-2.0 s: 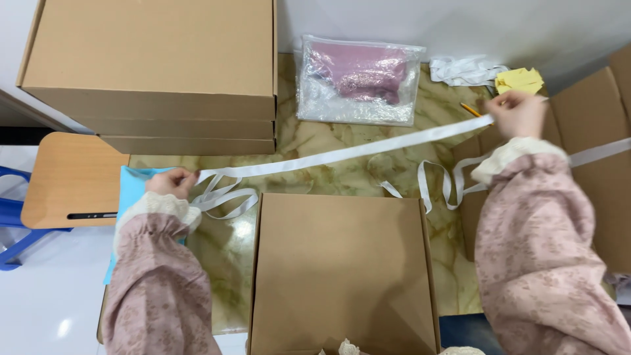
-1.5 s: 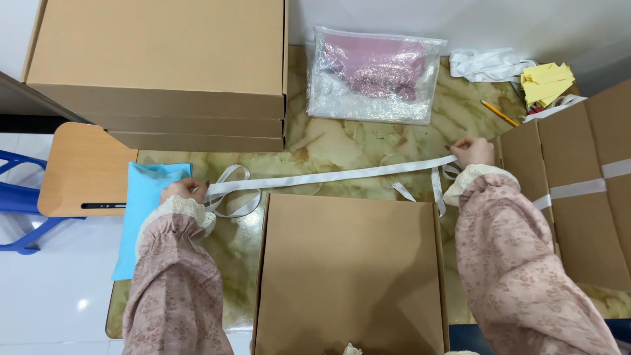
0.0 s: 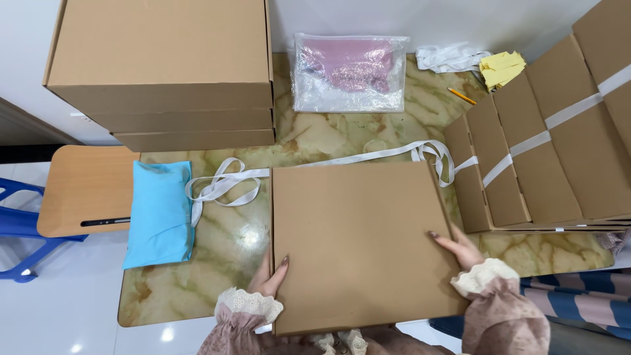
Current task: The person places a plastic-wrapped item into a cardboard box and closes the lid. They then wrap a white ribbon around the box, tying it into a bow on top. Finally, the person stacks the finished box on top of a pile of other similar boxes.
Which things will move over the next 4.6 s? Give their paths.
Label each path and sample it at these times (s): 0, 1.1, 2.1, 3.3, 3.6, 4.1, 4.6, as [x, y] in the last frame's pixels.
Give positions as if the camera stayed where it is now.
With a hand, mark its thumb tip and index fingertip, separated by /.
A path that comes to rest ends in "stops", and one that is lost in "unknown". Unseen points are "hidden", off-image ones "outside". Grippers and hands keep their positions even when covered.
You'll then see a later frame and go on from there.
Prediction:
brown cardboard box: [361, 245] [355, 166] [357, 176] stops
white ribbon: [340, 161] [340, 161] [250, 171] [281, 132] [282, 126] [286, 133] [426, 48]
left hand: [285, 258]/[272, 242] [278, 157]/[272, 176] [222, 176]/[224, 182] [216, 109]/[238, 118] [228, 94]/[254, 106] [235, 84]/[265, 97] [224, 63]/[254, 65]
right hand: [435, 236]/[434, 221] [411, 144]/[416, 133] [427, 139]/[421, 148] [496, 68]/[489, 76] [532, 36]/[525, 48] outside outside

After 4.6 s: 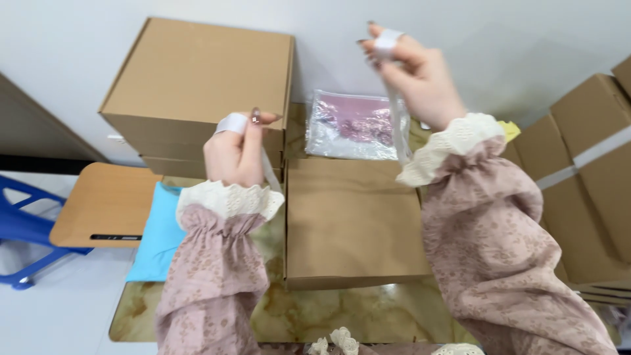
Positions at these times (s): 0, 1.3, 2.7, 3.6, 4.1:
white ribbon: [399, 123] [364, 170] [338, 211] [345, 218] [349, 221]
left hand: [253, 118]/[275, 121] [310, 150]/[314, 125] [296, 236]/[295, 232] [311, 298]/[306, 290] [334, 345]/[330, 344]
right hand: [376, 67]/[362, 46] [441, 107]/[441, 112] [369, 103]/[383, 115] [330, 224]/[326, 229] [345, 228]/[344, 235]

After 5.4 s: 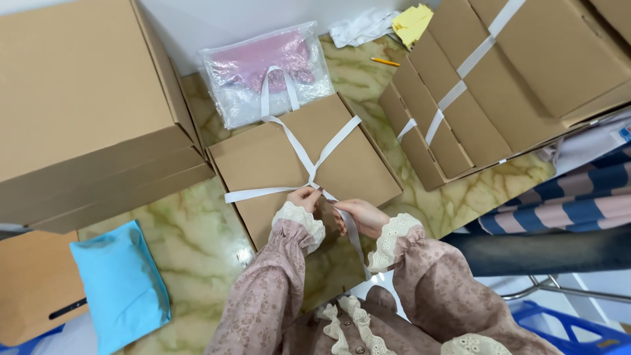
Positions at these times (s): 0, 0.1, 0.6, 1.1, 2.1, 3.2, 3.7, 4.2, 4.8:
left hand: [323, 192]/[321, 199] [321, 191]/[320, 200] [315, 190]/[318, 198] [311, 193]/[314, 199] [312, 192]/[315, 197] [313, 192]/[313, 196] [308, 184]/[310, 190] [308, 179]/[310, 186] [305, 176]/[307, 183]
right hand: [332, 205]/[336, 217] [332, 206]/[335, 214] [322, 217]/[331, 198] [336, 208]/[332, 200] [324, 207]/[324, 205] [329, 207]/[323, 209] [346, 218]/[342, 222] [349, 211]/[344, 213] [352, 226]/[349, 221]

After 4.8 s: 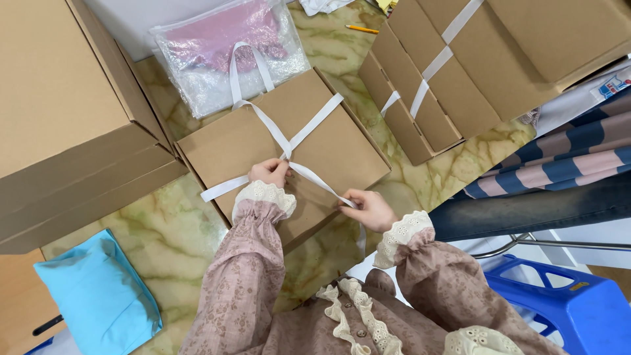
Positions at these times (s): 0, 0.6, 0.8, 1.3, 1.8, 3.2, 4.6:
white ribbon: [287, 154] [288, 159] [289, 160] [291, 159] [295, 161] [297, 159] [302, 146]
left hand: [288, 164]/[291, 170] [294, 174]/[297, 179] [295, 175]/[297, 180] [298, 177]/[298, 183] [299, 172]/[301, 183] [303, 172]/[302, 180] [282, 119]/[279, 131]
right hand: [342, 211]/[339, 206] [396, 211]/[392, 218] [414, 210]/[416, 216] [314, 197]/[318, 177] [312, 185]/[307, 196] [366, 200]/[355, 191] [316, 183]/[318, 192]

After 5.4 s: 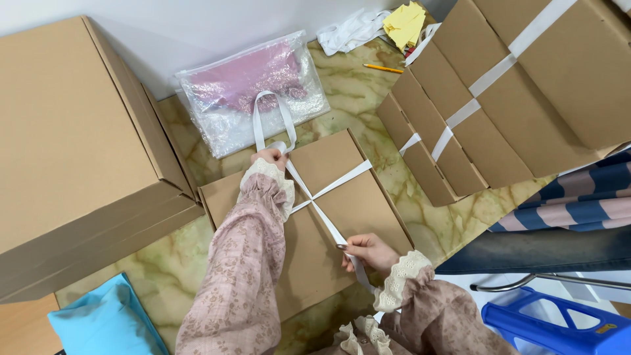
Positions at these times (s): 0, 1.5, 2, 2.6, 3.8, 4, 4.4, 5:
brown cardboard box: [308, 219] [351, 230] [360, 242] [359, 242] [357, 171] [358, 181] [367, 194] [362, 225]
white ribbon: [312, 200] [338, 206] [347, 221] [346, 222] [338, 216] [335, 226] [337, 240] [313, 227]
left hand: [286, 158]/[284, 164] [292, 182]/[285, 186] [296, 211]/[287, 210] [308, 206]/[293, 210] [218, 189]/[238, 180] [208, 197]/[227, 186] [222, 200]/[226, 196] [236, 229]/[240, 203]
right hand: [342, 247]/[346, 257] [415, 254]/[411, 249] [437, 232]/[433, 232] [429, 226]/[430, 229] [451, 179]/[447, 176] [450, 178]/[444, 173] [445, 179]/[435, 171] [456, 180]/[434, 169]

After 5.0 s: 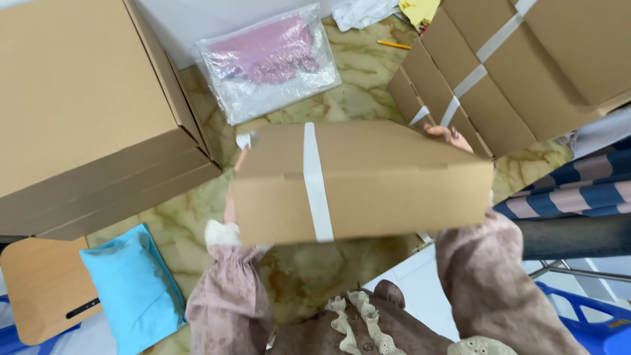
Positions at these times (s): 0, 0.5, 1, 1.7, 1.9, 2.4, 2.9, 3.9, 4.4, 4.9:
brown cardboard box: [360, 179] [341, 188] [334, 190] stops
white ribbon: [314, 179] [314, 191] [315, 193] [315, 196] [314, 199] [307, 207] [306, 212] [307, 189] stops
left hand: [241, 172]/[246, 152] [270, 216]/[268, 196] [260, 200]/[264, 192] [235, 158]/[243, 151] [242, 151]/[251, 147] [251, 156]/[260, 151] [261, 138]/[268, 136] [281, 199]/[281, 194] [274, 196]/[264, 193] [268, 203]/[257, 198]
right hand: [455, 142]/[434, 133] [415, 174]/[416, 191] [428, 171]/[436, 187] [443, 156]/[444, 150] [424, 134]/[419, 125] [274, 120]/[260, 105] [287, 194]/[270, 184] [274, 156]/[301, 180] [269, 152]/[301, 176] [260, 155]/[292, 177]

